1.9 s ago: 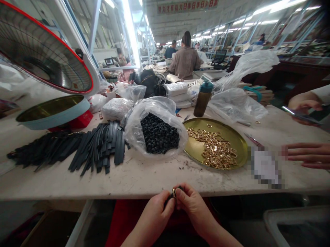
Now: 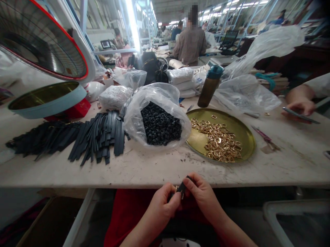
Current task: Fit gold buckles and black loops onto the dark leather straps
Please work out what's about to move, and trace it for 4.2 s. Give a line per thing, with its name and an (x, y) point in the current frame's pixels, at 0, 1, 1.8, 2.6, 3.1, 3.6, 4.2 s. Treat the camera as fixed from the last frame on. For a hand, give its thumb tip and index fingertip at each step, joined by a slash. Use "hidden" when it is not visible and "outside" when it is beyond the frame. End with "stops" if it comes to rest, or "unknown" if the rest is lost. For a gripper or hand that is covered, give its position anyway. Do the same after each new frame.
dark leather strap: (183, 187) (180, 178) (178, 181) (182, 179) (183, 179) (183, 182) (185, 187)
gold buckle: (180, 191) (177, 178) (176, 184) (180, 187) (180, 188) (179, 191) (183, 195)
left hand: (180, 191)/(178, 200) (180, 185)/(179, 189) (178, 185)/(176, 193) (180, 185)/(177, 193) (175, 182)/(176, 193) (176, 186)/(176, 199) (183, 189)/(182, 201)
right hand: (183, 180)/(185, 187) (179, 176)/(183, 180) (179, 180)/(182, 185) (180, 179)/(184, 184) (181, 177)/(184, 183) (179, 190)/(182, 184) (186, 190)/(187, 191)

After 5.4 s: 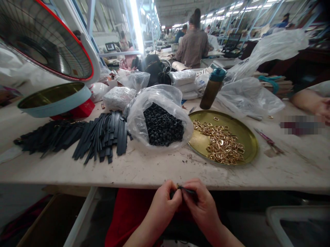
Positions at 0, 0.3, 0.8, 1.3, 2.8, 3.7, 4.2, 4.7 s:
dark leather strap: (183, 191) (182, 180) (170, 162) (167, 162) (172, 188) (177, 196) (179, 202) (178, 204)
gold buckle: (179, 187) (176, 181) hidden hidden (176, 187) (184, 193) (192, 196) (194, 202)
black loop: hidden hidden hidden (172, 157) hidden hidden (181, 201) (181, 202)
left hand: (181, 191)/(177, 197) (179, 184)/(174, 192) (170, 164)/(172, 167) (168, 162)/(169, 166) (173, 187)/(170, 185) (181, 202)/(182, 195) (180, 207)/(182, 210) (180, 207)/(179, 214)
right hand: (183, 190)/(185, 191) (179, 182)/(183, 186) (176, 137)/(174, 137) (172, 156)/(171, 155) (176, 185)/(172, 190) (180, 196)/(181, 200) (183, 194)/(183, 200) (184, 198)/(179, 202)

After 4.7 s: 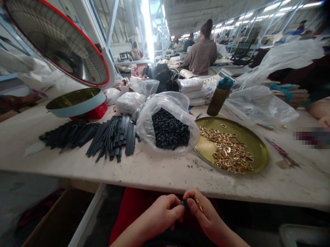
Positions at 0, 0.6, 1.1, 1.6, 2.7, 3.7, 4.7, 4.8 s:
dark leather strap: (183, 205) (180, 201) (174, 212) (180, 205) (161, 167) stops
gold buckle: (199, 204) (195, 200) (200, 198) (195, 204) (182, 166) stops
black loop: (186, 204) (184, 199) (186, 202) (182, 204) (171, 167) hidden (171, 166) (171, 166)
dark leather strap: hidden hidden hidden hidden hidden (166, 174) (176, 178) (175, 177)
left hand: (185, 209)/(183, 216) (183, 203)/(181, 207) (188, 202)/(181, 206) (182, 206)/(184, 217) (129, 144)/(128, 143) (172, 166)/(174, 167) (171, 184)/(173, 191) (170, 184)/(171, 190)
right hand: (189, 200)/(184, 204) (187, 198)/(181, 197) (190, 194)/(182, 196) (186, 201)/(179, 196) (179, 165)/(179, 162) (182, 136)/(180, 135) (186, 163)/(182, 168) (186, 166)/(181, 169)

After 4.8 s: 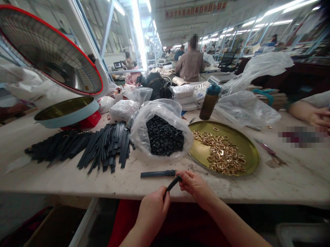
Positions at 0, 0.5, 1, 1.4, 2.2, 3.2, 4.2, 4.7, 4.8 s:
dark leather strap: (172, 185) (181, 187) (176, 186) (177, 188) (178, 177) (183, 195) (174, 182) (169, 175) (168, 174)
gold buckle: hidden hidden hidden hidden (191, 176) (180, 199) (172, 185) hidden hidden
left hand: (167, 193)/(168, 200) (177, 190)/(176, 182) (178, 187)/(178, 194) (182, 190)/(179, 197) (182, 178)/(183, 186) (183, 201)/(184, 209) (177, 187)/(175, 178) (169, 173)/(171, 180) (168, 173)/(170, 180)
right hand: (181, 173)/(178, 176) (176, 187)/(177, 189) (212, 154)/(212, 155) (213, 150)/(214, 153) (192, 176)/(190, 175) (186, 192)/(185, 201) (179, 170)/(179, 184) (184, 144)/(182, 146) (184, 144)/(183, 146)

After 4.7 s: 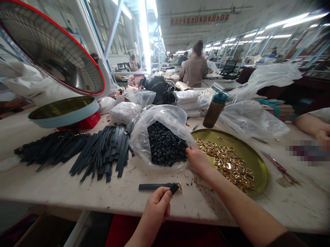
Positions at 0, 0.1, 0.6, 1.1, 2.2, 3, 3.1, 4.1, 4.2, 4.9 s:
dark leather strap: (172, 191) (171, 190) (172, 197) (178, 203) (173, 208) (177, 210) (178, 214) (187, 241) (188, 244) (182, 242)
black loop: hidden hidden (181, 196) (181, 201) (178, 204) (179, 208) (181, 213) (188, 242) (189, 246) (183, 242)
left hand: (172, 190)/(173, 196) (171, 190)/(172, 197) (173, 199)/(174, 206) (179, 206)/(178, 216) (176, 208)/(177, 219) (176, 216)/(176, 202) (179, 218)/(177, 204) outside outside outside/(189, 241)
right hand: (187, 154)/(185, 156) (188, 154)/(187, 157) (182, 193)/(178, 190) (184, 196)/(176, 191) (184, 205)/(177, 196) (188, 210)/(181, 215) (191, 206)/(184, 218) (192, 233)/(190, 229) (194, 229)/(191, 232) (190, 246)/outside

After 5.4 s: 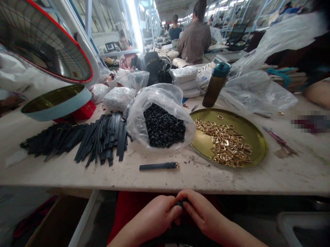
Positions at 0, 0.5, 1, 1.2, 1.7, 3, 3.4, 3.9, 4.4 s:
dark leather strap: (179, 204) (171, 175) (155, 168) stops
dark leather strap: hidden hidden hidden hidden (161, 175) (169, 183) (172, 186) (175, 178) (172, 177)
left hand: (178, 209)/(182, 222) (174, 178)/(171, 182) (123, 152)/(120, 150) (120, 152)/(119, 154) (162, 185)/(164, 174) (165, 191)/(169, 195) (167, 192)/(168, 201) (175, 183)/(174, 173) (176, 181)/(176, 187)
right hand: (183, 204)/(177, 205) (176, 174)/(173, 174) (169, 162)/(168, 157) (172, 159)/(171, 153) (166, 154)/(166, 158) (178, 173)/(178, 176) (182, 178)/(181, 175) (174, 181)/(175, 172) (207, 137)/(211, 137)

